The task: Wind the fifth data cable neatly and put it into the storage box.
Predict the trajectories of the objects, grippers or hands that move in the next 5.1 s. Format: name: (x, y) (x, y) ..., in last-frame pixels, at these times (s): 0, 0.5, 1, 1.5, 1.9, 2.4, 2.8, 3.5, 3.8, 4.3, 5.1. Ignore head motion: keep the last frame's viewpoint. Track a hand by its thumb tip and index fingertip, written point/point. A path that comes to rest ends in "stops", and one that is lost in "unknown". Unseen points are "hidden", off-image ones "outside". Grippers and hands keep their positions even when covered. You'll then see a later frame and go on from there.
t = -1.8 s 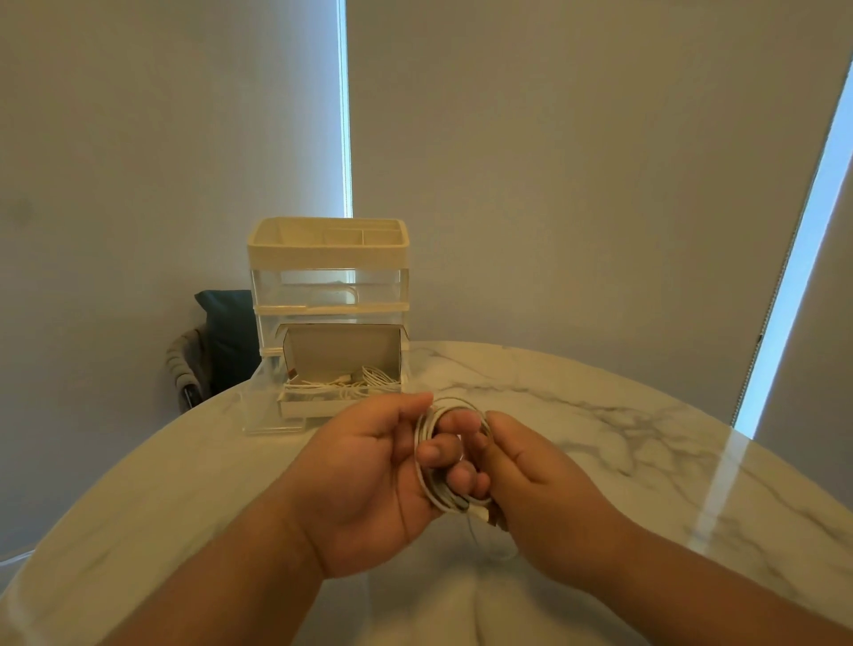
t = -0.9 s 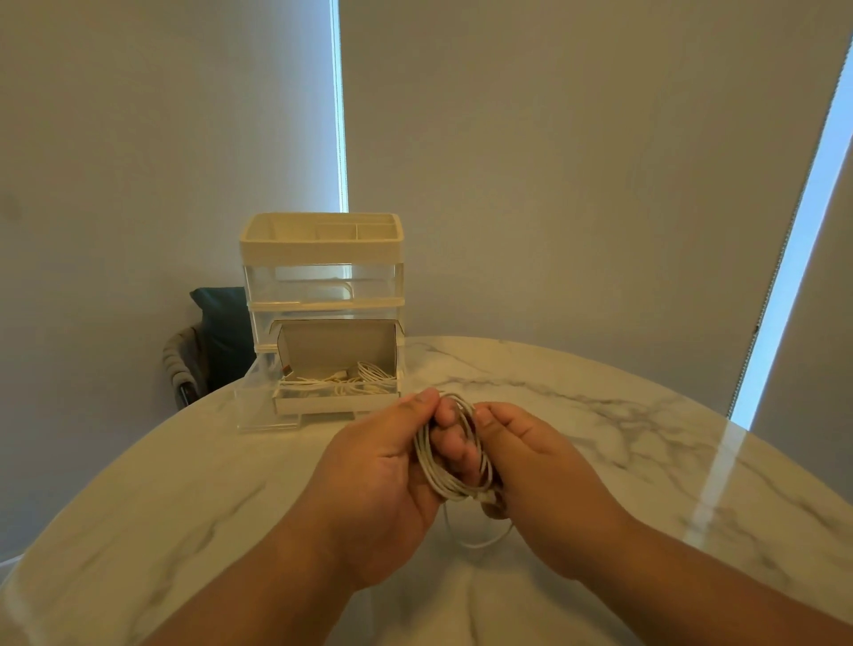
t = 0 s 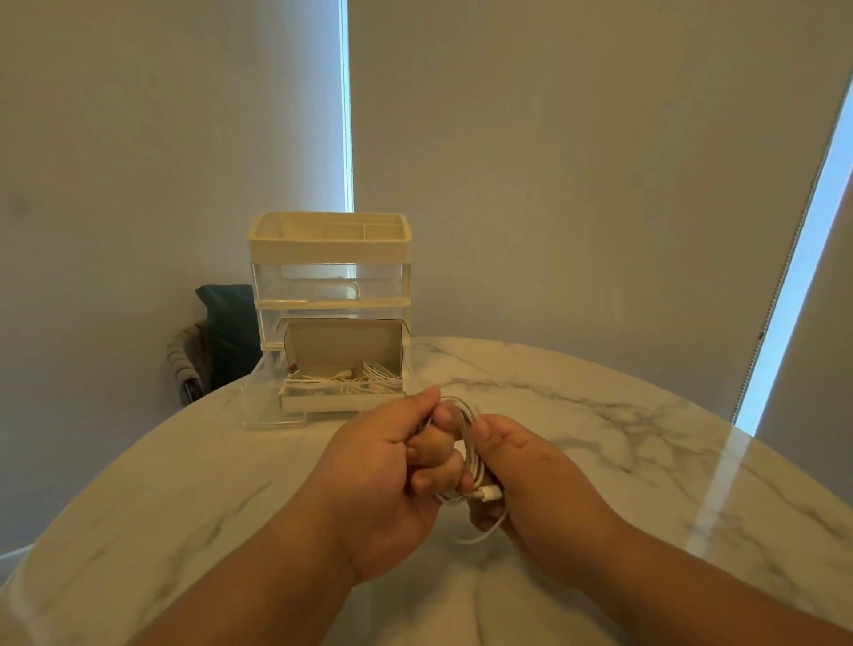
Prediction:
white data cable: (461, 456) (470, 448) (458, 462) (443, 421) (351, 365) (415, 380) (435, 393) (488, 436) (494, 436) (430, 407) (404, 377)
left hand: (439, 388)/(453, 423) (467, 407)/(523, 415) (449, 391)/(482, 409) (408, 369)/(425, 377) (354, 336)/(384, 369) (453, 400)/(443, 420) (466, 415)/(472, 435) (496, 455)/(467, 483) (488, 443)/(471, 497) (393, 358)/(412, 384) (417, 363)/(428, 413)
right hand: (470, 420)/(443, 438) (488, 409)/(472, 420) (468, 417)/(447, 432) (483, 416)/(437, 463) (432, 472)/(422, 483) (466, 454)/(448, 459) (516, 423)/(483, 451) (627, 307)/(518, 315) (682, 334)/(531, 345) (532, 390)/(459, 419) (431, 489)/(409, 504)

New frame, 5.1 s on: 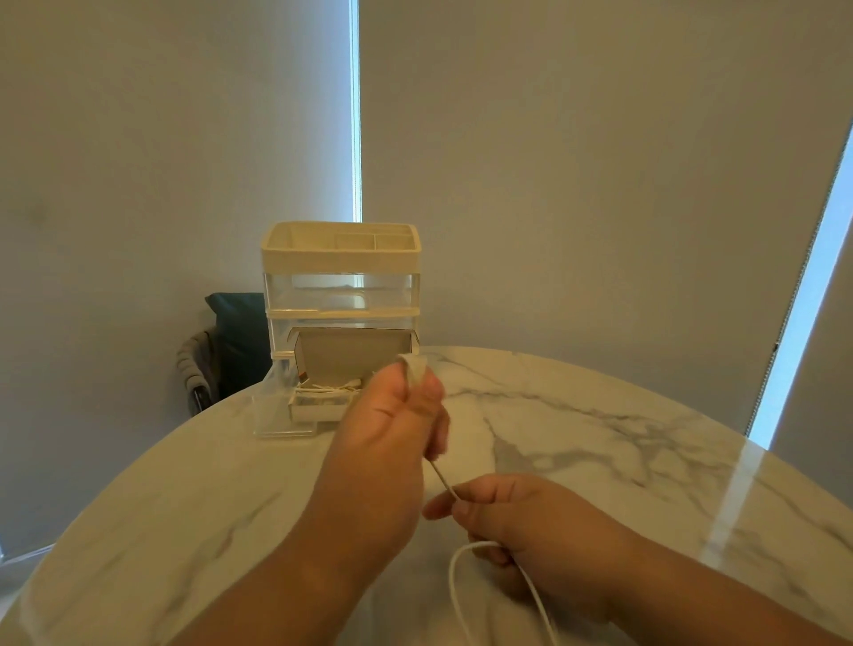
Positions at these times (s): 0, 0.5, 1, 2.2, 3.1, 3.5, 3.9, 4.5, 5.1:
white data cable: (418, 389) (452, 398) (411, 407) (469, 493) (415, 406) (408, 418) (402, 417) (387, 406) (380, 408)
left hand: (434, 376)/(443, 426) (497, 427)/(479, 454) (452, 423)/(433, 451) (465, 456)/(472, 491) (379, 370)/(400, 385) (403, 377)/(430, 386) (392, 378)/(415, 382) (379, 366)/(407, 393) (358, 363)/(385, 356)
right hand: (444, 502)/(423, 518) (530, 409)/(483, 461) (590, 359)/(596, 394) (490, 453)/(475, 454) (487, 461)/(479, 469) (450, 509)/(424, 485) (453, 521)/(436, 520) (445, 505)/(419, 528) (468, 507)/(455, 515)

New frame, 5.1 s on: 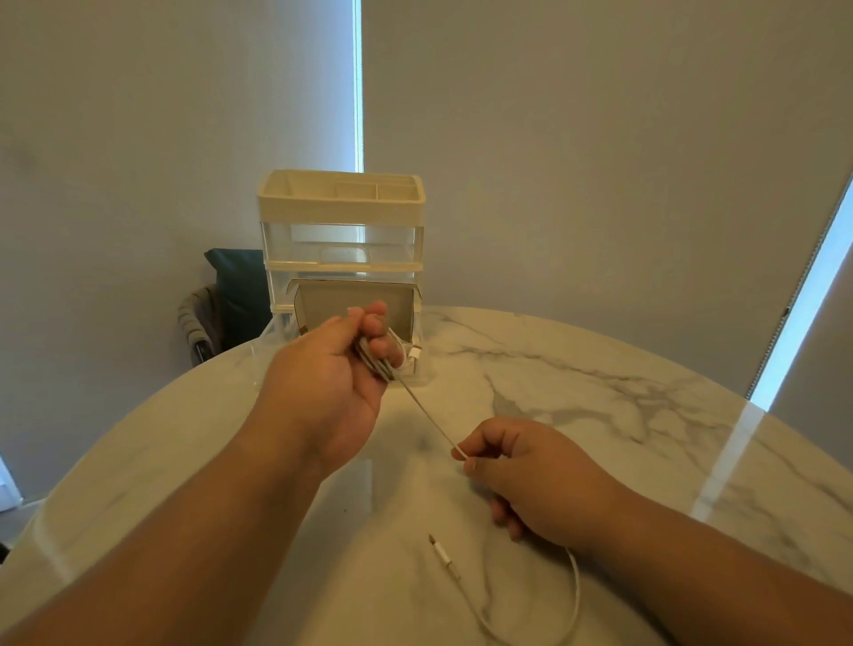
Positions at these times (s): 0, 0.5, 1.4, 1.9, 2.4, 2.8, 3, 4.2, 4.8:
white data cable: (380, 357) (454, 405) (473, 440) (467, 438) (471, 443) (474, 444) (480, 443) (487, 416) (430, 359)
left hand: (358, 310)/(385, 304) (435, 349)/(457, 384) (470, 382)/(476, 421) (472, 392)/(485, 409) (464, 397)/(468, 401) (469, 390)/(488, 445) (481, 389)/(483, 423) (467, 364)/(458, 394) (410, 317)/(422, 341)
right hand: (467, 456)/(453, 463) (499, 380)/(486, 354) (485, 402)/(469, 422) (479, 400)/(478, 427) (481, 406)/(481, 428) (485, 403)/(476, 424) (492, 400)/(480, 416) (530, 374)/(526, 396) (467, 440)/(438, 434)

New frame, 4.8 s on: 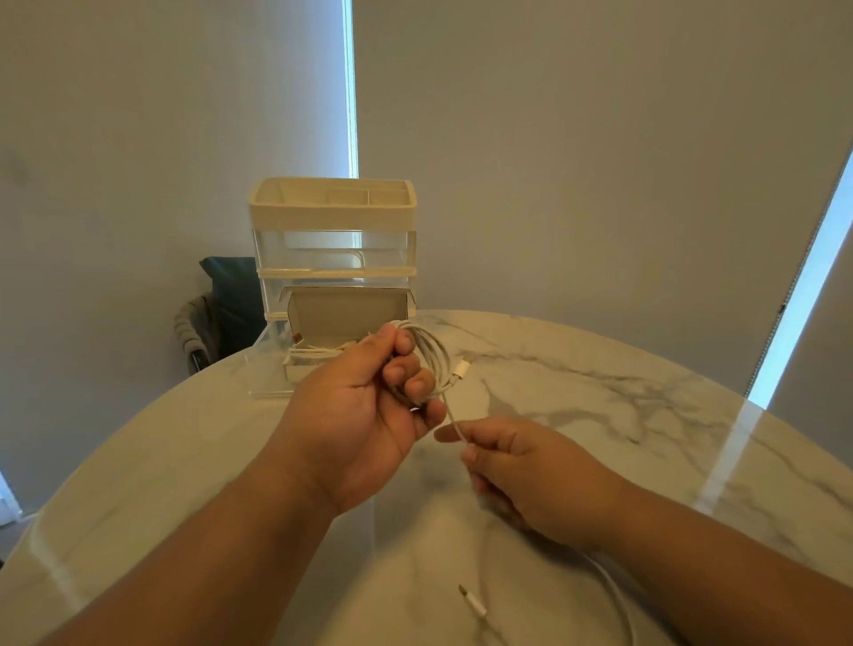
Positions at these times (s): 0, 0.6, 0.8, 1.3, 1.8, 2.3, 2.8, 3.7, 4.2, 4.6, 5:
white data cable: (421, 365) (418, 350) (426, 352) (437, 356) (401, 356) (418, 355) (449, 378) (478, 434) (472, 435) (471, 447) (449, 393)
left hand: (399, 323)/(411, 348) (445, 364)/(457, 389) (458, 372)/(461, 399) (474, 377)/(471, 415) (405, 353)/(435, 389) (431, 361)/(452, 397) (467, 383)/(463, 428) (468, 383)/(455, 430) (464, 388)/(493, 422) (463, 389)/(489, 432) (426, 347)/(423, 377)
right hand: (461, 446)/(431, 440) (464, 449)/(437, 457) (470, 430)/(446, 446) (469, 421)/(467, 441) (460, 465)/(457, 483) (470, 446)/(453, 459) (499, 409)/(481, 424) (482, 405)/(468, 415) (484, 402)/(471, 418) (480, 408)/(463, 413) (510, 387)/(487, 407)

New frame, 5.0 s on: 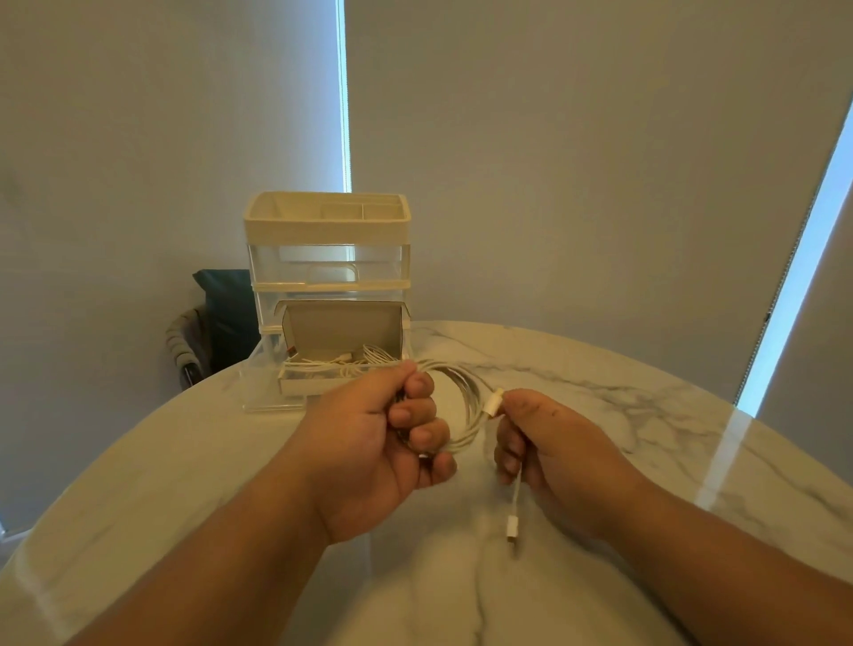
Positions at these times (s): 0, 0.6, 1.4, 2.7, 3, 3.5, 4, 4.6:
white data cable: (445, 406) (419, 385) (452, 400) (467, 437) (478, 442) (491, 435) (484, 437) (464, 450)
left hand: (422, 361)/(420, 391) (398, 352)/(408, 363) (436, 375)/(476, 403) (439, 395)/(464, 414) (448, 402)/(459, 438) (465, 435)/(460, 433) (473, 435)/(472, 419) (449, 465)/(460, 444)
right hand: (505, 399)/(483, 420) (439, 492)/(421, 472) (439, 459)/(454, 453) (495, 405)/(465, 416) (503, 417)/(480, 422) (515, 414)/(495, 415) (511, 408)/(488, 410) (490, 413)/(471, 419)

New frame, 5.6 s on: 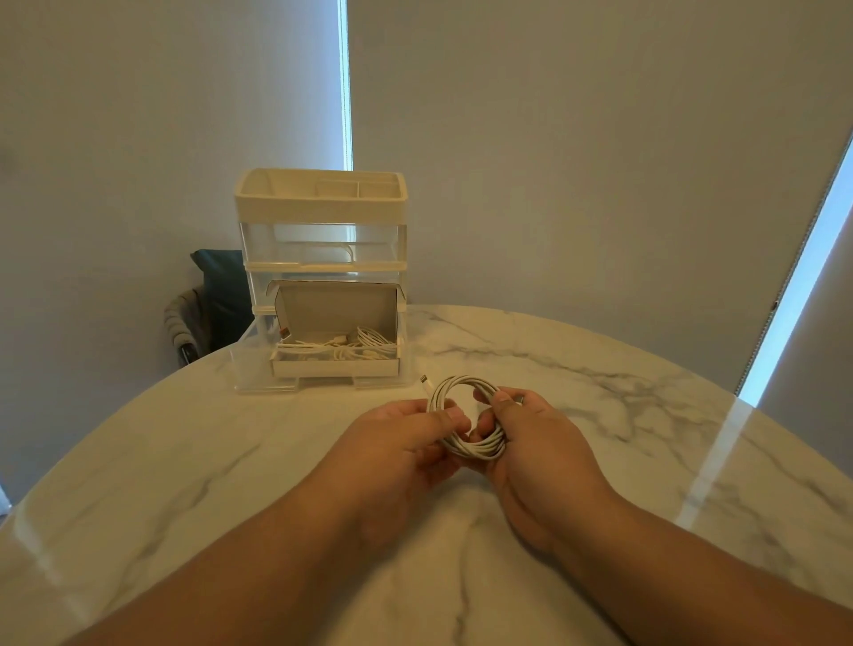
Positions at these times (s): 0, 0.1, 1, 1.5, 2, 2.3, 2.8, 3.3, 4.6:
white data cable: (467, 417) (462, 413) (466, 402) (465, 400) (460, 451) (466, 451) (456, 435) (468, 434) (452, 441)
left hand: (468, 416)/(467, 406) (455, 412)/(459, 403) (454, 403)/(449, 399) (451, 406)/(451, 400) (463, 406)/(448, 375) (447, 405)/(468, 412) (426, 390)/(451, 397) (448, 398)/(464, 424) (411, 371)/(425, 372)
right hand: (494, 397)/(473, 399) (495, 394)/(471, 396) (509, 376)/(503, 398) (505, 369)/(470, 395) (471, 433)/(451, 427) (463, 417)/(461, 406) (468, 416)/(467, 384) (484, 395)/(468, 398) (464, 412)/(442, 405)

